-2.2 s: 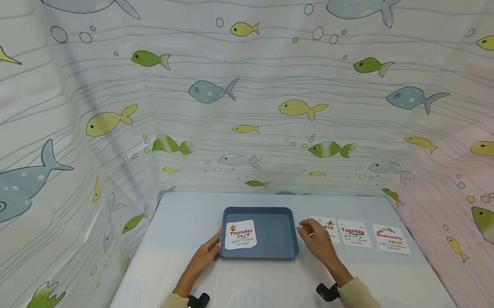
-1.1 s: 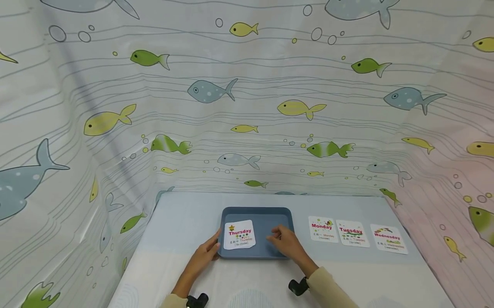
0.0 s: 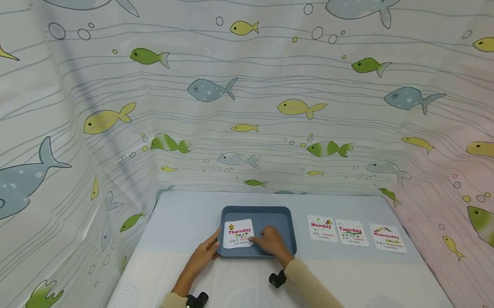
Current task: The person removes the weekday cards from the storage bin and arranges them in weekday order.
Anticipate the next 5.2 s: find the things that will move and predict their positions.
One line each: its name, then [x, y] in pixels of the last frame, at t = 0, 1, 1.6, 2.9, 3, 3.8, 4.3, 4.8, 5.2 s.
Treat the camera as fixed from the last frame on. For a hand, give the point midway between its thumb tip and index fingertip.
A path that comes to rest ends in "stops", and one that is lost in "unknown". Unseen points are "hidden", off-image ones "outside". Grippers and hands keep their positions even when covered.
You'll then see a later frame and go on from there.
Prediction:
Thursday flashcard: [239, 234] [238, 234] [238, 234] [237, 231] [237, 231] [239, 231] [243, 229] [254, 223] [259, 222]
right hand: [251, 238] [242, 238] [242, 239] [243, 241] [243, 241] [245, 239] [248, 236] [260, 229] [267, 228]

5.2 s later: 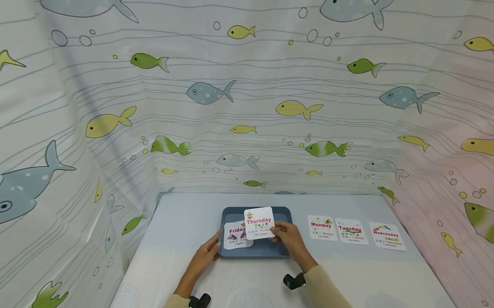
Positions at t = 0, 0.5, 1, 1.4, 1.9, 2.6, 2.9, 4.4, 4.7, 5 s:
Thursday flashcard: [259, 222] [269, 226] [281, 228] [290, 230] [302, 235] [316, 243] [321, 246] [329, 259] stops
right hand: [267, 228] [277, 232] [289, 234] [298, 237] [311, 242] [326, 251] [331, 255] [339, 267] stops

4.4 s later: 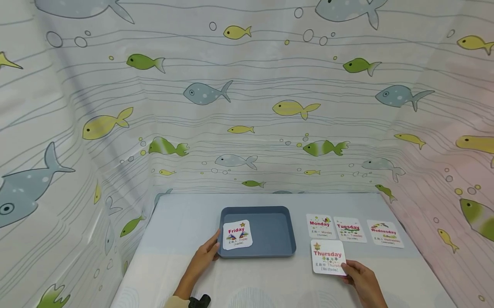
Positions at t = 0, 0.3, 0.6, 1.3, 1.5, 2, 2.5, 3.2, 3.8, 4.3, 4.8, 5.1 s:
Thursday flashcard: [328, 258] [328, 258] [327, 259] [328, 264] [328, 266] stops
right hand: [338, 265] [337, 266] [338, 268] [340, 273] [339, 275] [340, 277] [340, 278] [341, 281] [340, 278] [335, 272] [313, 262] [302, 256]

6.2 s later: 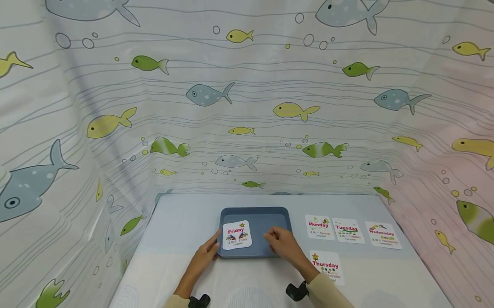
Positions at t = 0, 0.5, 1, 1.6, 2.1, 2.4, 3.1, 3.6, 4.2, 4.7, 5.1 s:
right hand: [261, 239] [254, 233] [244, 232] [242, 234] [238, 236] [237, 235] [237, 239] [237, 239] [236, 235] [243, 230] [239, 233]

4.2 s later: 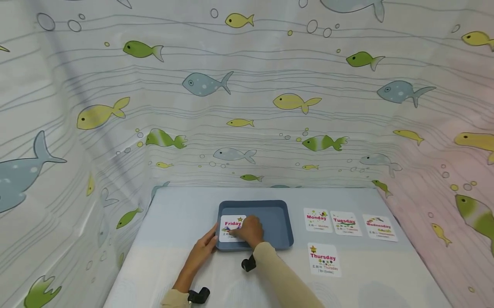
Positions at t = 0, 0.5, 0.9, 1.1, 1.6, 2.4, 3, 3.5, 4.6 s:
Friday flashcard: [233, 228] [233, 227] [233, 227] [233, 227] [235, 227] [237, 226] [241, 222] [244, 222] [259, 224]
right hand: [234, 229] [241, 224] [237, 227] [238, 226] [241, 226] [243, 228] [247, 224] [249, 222] [265, 222]

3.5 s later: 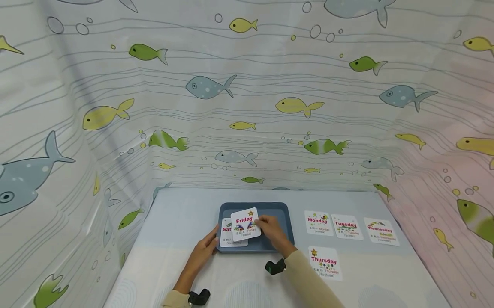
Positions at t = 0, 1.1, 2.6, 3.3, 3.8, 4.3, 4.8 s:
Friday flashcard: [245, 224] [261, 226] [305, 239] [332, 249] [350, 257] [362, 263] [366, 269]
right hand: [250, 224] [267, 224] [313, 234] [342, 246] [359, 255] [373, 261] [377, 266]

